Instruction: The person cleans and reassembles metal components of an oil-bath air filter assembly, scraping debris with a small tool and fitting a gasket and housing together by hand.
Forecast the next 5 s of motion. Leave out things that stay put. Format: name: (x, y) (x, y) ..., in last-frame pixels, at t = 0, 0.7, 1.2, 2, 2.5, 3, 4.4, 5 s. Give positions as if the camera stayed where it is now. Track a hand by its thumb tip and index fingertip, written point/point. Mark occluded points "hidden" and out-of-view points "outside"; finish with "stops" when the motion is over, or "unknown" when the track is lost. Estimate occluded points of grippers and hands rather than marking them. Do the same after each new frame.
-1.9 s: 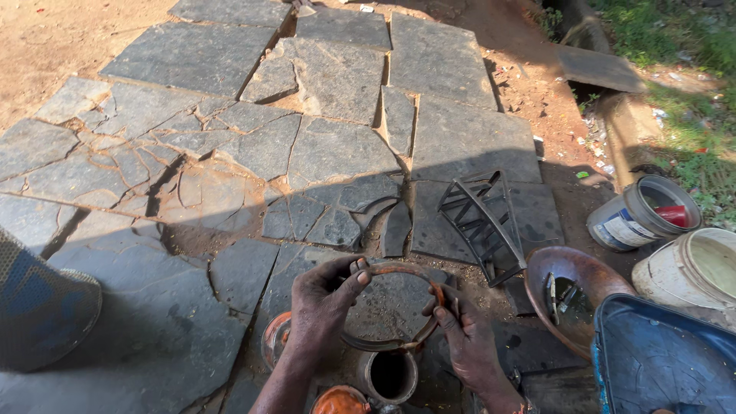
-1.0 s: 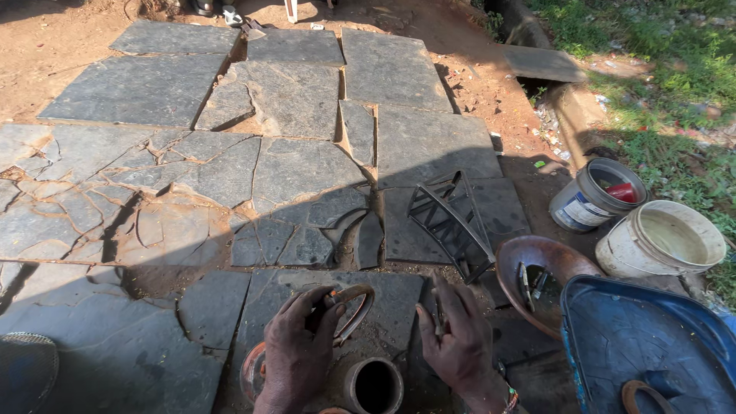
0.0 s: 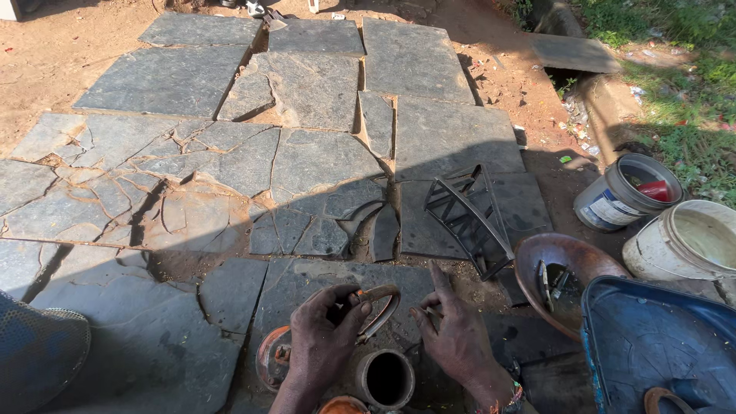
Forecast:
orange metal clamp ring: (369, 313) (366, 307) (370, 309) (362, 302) stops
thin metal scraper tool: (432, 313) hidden hidden hidden hidden hidden (515, 288) (551, 287)
left hand: (365, 307)/(357, 288) (369, 312)/(361, 290) (373, 312)/(365, 292) (368, 309)/(358, 290) (364, 311)/(354, 290) (364, 311)/(355, 291) (365, 314)/(349, 301) (367, 318)/(353, 307)
right hand: (414, 315)/(434, 258) (421, 308)/(430, 271) (446, 285)/(471, 253) (461, 279)/(473, 258) (458, 284)/(486, 249) (448, 287)/(466, 264) (489, 273)/(513, 245) (515, 264)/(578, 237)

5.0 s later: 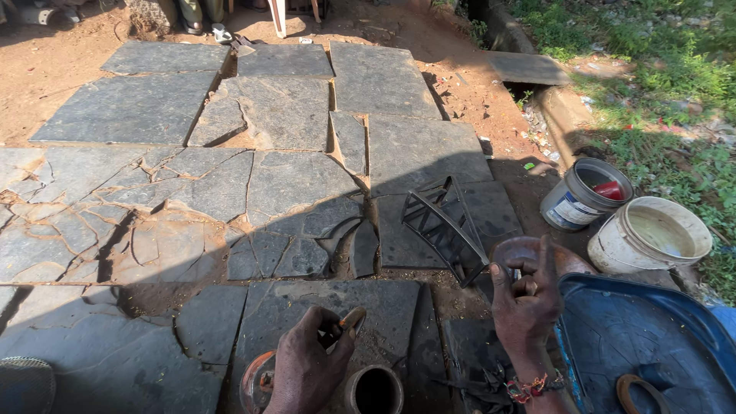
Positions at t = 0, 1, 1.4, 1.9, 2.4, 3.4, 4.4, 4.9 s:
orange metal clamp ring: (344, 324) (344, 331) (343, 332) (344, 327) (345, 329) (369, 320) (386, 312) (396, 327)
thin metal scraper tool: (526, 285) hidden hidden hidden hidden (425, 334) (451, 321) (439, 334)
left hand: (351, 335)/(337, 325) (348, 340)/(337, 330) (347, 339)/(340, 326) (352, 333)/(340, 328) (352, 333)/(342, 327) (297, 298)/(306, 296) (317, 304)/(331, 300) (380, 364)/(376, 347)
right hand: (491, 267)/(545, 235) (408, 329)/(421, 264) (415, 317)/(425, 264) (381, 353)/(409, 282) (406, 315)/(445, 257) (429, 298)/(401, 306) (436, 295)/(426, 308) (433, 292)/(428, 300)

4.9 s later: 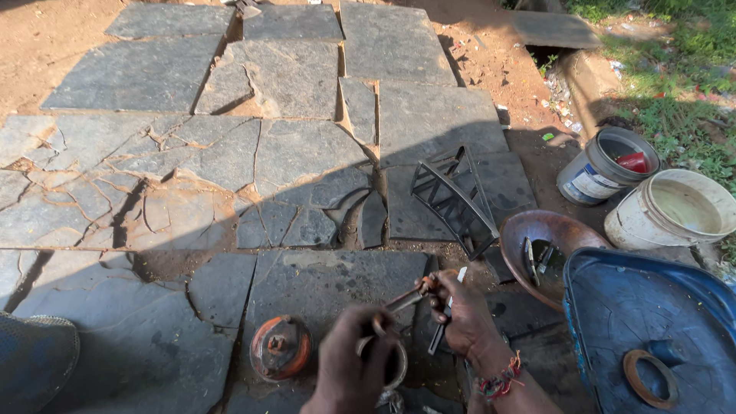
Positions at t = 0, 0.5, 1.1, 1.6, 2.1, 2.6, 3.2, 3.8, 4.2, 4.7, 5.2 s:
orange metal clamp ring: (403, 305) (407, 291) (397, 313) (384, 308) (342, 311) (352, 303) (359, 322) (343, 334) (350, 337) (467, 267) (473, 246)
thin metal scraper tool: (446, 312) (437, 316) (426, 308) (416, 322) (406, 338) hidden hidden hidden hidden (457, 350) (491, 343)
orange domed metal cover with spout: (334, 403) (334, 403) (334, 403) (334, 403) (334, 403) (334, 403) (334, 403) (334, 403) (334, 403) (334, 403) (358, 355)
left hand: (385, 340)/(382, 323) (415, 361)/(399, 331) (399, 328)/(389, 324) (360, 316)/(353, 297) (280, 282)/(288, 278) (307, 283)/(303, 274) (297, 281)/(313, 283) (286, 284)/(301, 287) (278, 287)/(292, 274) (328, 310)/(315, 307) (370, 395)/(326, 362)
right hand: (441, 271)/(436, 278) (431, 283)/(425, 299) (407, 303)/(402, 319) (392, 326)/(406, 296) (385, 340)/(377, 351) (392, 323)/(390, 332) (397, 336)/(393, 319) (380, 366)/(376, 376) (372, 369)/(378, 396) (484, 266)/(474, 287) (515, 258)/(497, 278)

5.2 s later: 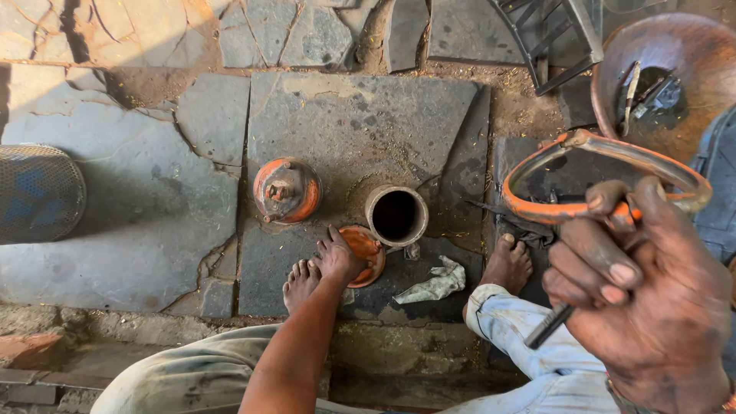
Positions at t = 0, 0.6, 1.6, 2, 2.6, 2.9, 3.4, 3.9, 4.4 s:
orange metal clamp ring: (604, 178) (545, 171) (727, 178) (703, 244) (719, 256) stops
thin metal scraper tool: (560, 316) (485, 267) hidden hidden (459, 215) (461, 225) (439, 228) (446, 221) (441, 217)
orange domed metal cover with spout: (358, 255) (376, 292) hidden hidden hidden outside outside outside outside
left hand: (374, 262)/(328, 227) (373, 262)/(369, 262) (287, 161)/(335, 145) (297, 176)/(349, 176) (291, 191)/(337, 188) (333, 216)/(365, 234) (357, 223)/(379, 243) (360, 226)/(383, 234) (359, 225)/(379, 237)
right hand: (654, 182)/(604, 215) (513, 168)/(483, 182) (670, 207)/(675, 217) (586, 222)/(606, 208) (464, 221)/(466, 210) (464, 228)/(467, 219) (434, 235)/(442, 230) (456, 220)/(455, 208) (436, 218)/(432, 211)

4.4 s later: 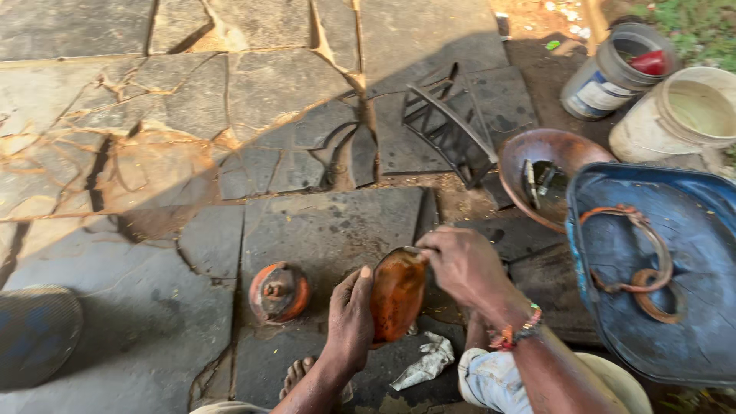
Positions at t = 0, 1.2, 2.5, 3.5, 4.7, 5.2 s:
thin metal scraper tool: (421, 253) hidden (369, 288) (440, 273) (417, 237) (411, 248)
orange domed metal cover with spout: (397, 294) (390, 294) (334, 245) (360, 258) (381, 275) (380, 270)
left hand: (362, 268)/(379, 280) (375, 269)/(387, 284) (275, 241)/(307, 227) (305, 254)/(333, 247) (336, 258)/(360, 265) (353, 263)/(373, 268)
right hand: (417, 254)/(414, 250) (398, 262)/(407, 268) (374, 291)/(370, 289) (432, 257)/(430, 267) (417, 237)/(423, 238) (407, 247)/(412, 252)

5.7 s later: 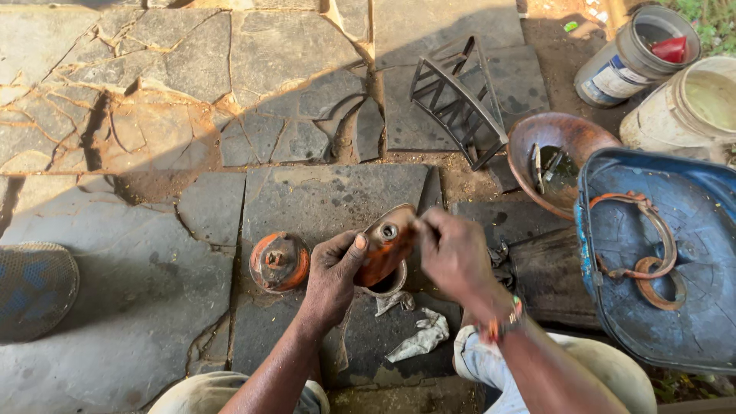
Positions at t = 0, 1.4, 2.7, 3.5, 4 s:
thin metal scraper tool: (419, 223) (410, 216) (423, 231) (423, 233) (415, 239)
orange domed metal cover with spout: (385, 246) (383, 244) (401, 273) (394, 273) (391, 262)
left hand: (363, 245)/(378, 249) (360, 241)/(376, 239) (379, 240)/(396, 257) (382, 241)/(392, 262) (405, 281)/(396, 263)
right hand: (414, 229)/(416, 239) (409, 226)/(409, 236) (419, 236)/(423, 231) (426, 237)/(426, 228) (430, 250)/(425, 243)

